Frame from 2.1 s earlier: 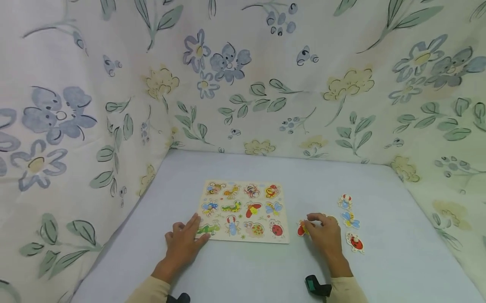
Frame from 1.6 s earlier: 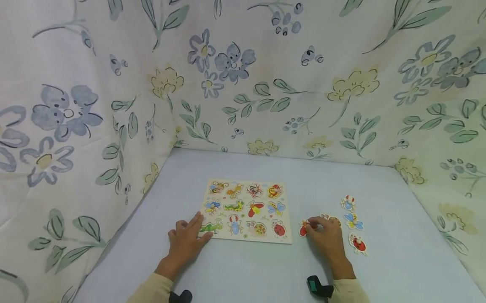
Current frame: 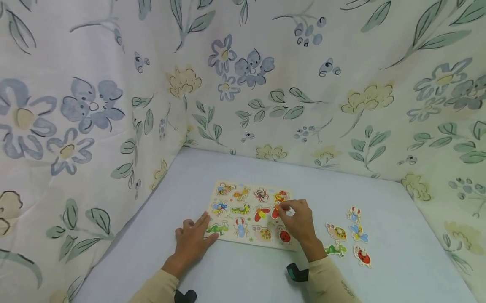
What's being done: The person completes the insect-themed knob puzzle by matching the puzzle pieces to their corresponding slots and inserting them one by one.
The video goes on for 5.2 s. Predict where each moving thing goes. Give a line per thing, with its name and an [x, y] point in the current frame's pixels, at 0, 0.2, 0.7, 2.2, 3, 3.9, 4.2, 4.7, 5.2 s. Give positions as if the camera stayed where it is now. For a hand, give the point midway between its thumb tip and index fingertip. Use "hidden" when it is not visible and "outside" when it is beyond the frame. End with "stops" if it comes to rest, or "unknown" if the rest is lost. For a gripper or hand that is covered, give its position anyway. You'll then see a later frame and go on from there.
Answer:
red and yellow firefly puzzle piece: [278, 212] [270, 211] [261, 212] stops
right hand: [279, 208] [272, 207] [262, 208] [260, 211] [260, 209] [308, 205] [338, 209] [363, 222] [365, 230]

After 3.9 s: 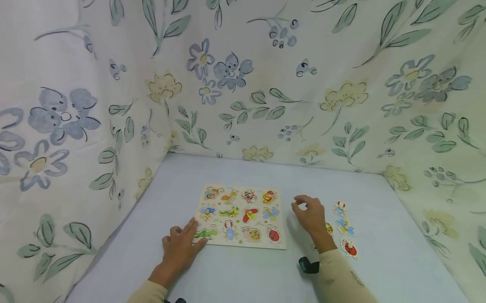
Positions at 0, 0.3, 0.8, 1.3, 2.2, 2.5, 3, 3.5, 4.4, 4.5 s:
blue dragonfly puzzle piece: [345, 226] [345, 226] [345, 226] [345, 226] [343, 226] [343, 221] [337, 216] [324, 211] [300, 210] [297, 210]
right hand: [294, 203] [322, 205] [347, 216] [349, 224] [348, 227] [348, 224] [343, 218] [330, 213] [304, 209] [301, 208]

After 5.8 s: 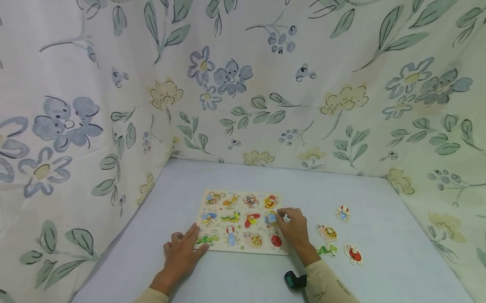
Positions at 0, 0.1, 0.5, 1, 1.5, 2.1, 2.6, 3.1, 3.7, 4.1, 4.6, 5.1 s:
green grasshopper puzzle piece: [327, 250] [327, 250] [327, 250] [327, 250] [327, 250] [327, 250] [327, 250] [327, 250] [327, 250] [319, 244] [317, 241] [305, 229]
right hand: [277, 215] [277, 215] [274, 215] [272, 218] [272, 219] [275, 213] [302, 208] [330, 222] [328, 238] [326, 246] [326, 243] [314, 229]

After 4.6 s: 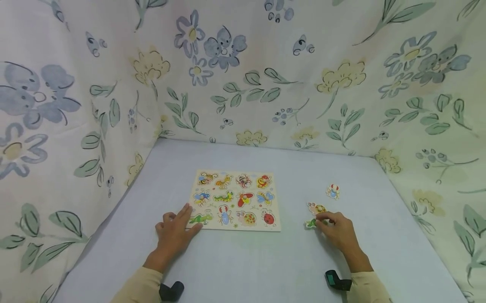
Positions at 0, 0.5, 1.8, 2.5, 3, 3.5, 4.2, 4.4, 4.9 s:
green grasshopper puzzle piece: [314, 223] [305, 210] [239, 198] [209, 209] [196, 217] [194, 220] [195, 220] [195, 219] [200, 220]
right hand: [317, 222] [307, 210] [239, 196] [209, 207] [198, 212] [195, 218] [194, 220] [194, 220] [215, 204]

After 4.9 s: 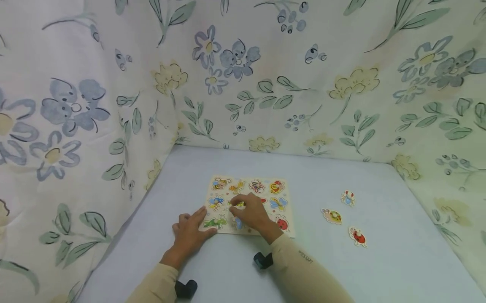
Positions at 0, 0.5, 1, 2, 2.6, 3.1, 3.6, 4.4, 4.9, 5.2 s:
blue stag beetle puzzle piece: [349, 199] [349, 199] [349, 199] [347, 198] [347, 198] [347, 193] [339, 190] [313, 190] [287, 192] [273, 194]
right hand: [230, 207] [302, 176] [349, 176] [353, 197] [353, 197] [353, 194] [345, 190] [318, 191] [290, 192] [274, 195]

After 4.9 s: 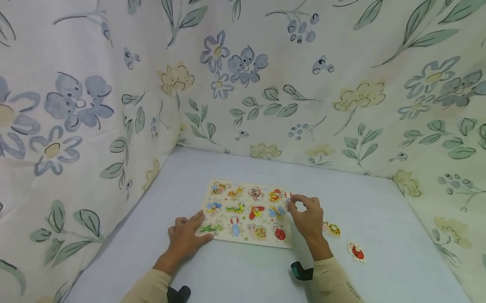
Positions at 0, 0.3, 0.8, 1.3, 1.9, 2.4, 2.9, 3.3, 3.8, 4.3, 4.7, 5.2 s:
blue stag beetle puzzle piece: [288, 200] [274, 202] [248, 211] [235, 222] [234, 226] stops
right hand: [290, 201] [274, 203] [250, 211] [237, 220] [233, 226] [234, 224] [251, 217] [280, 214] [332, 219] [350, 224] [340, 229] [336, 229]

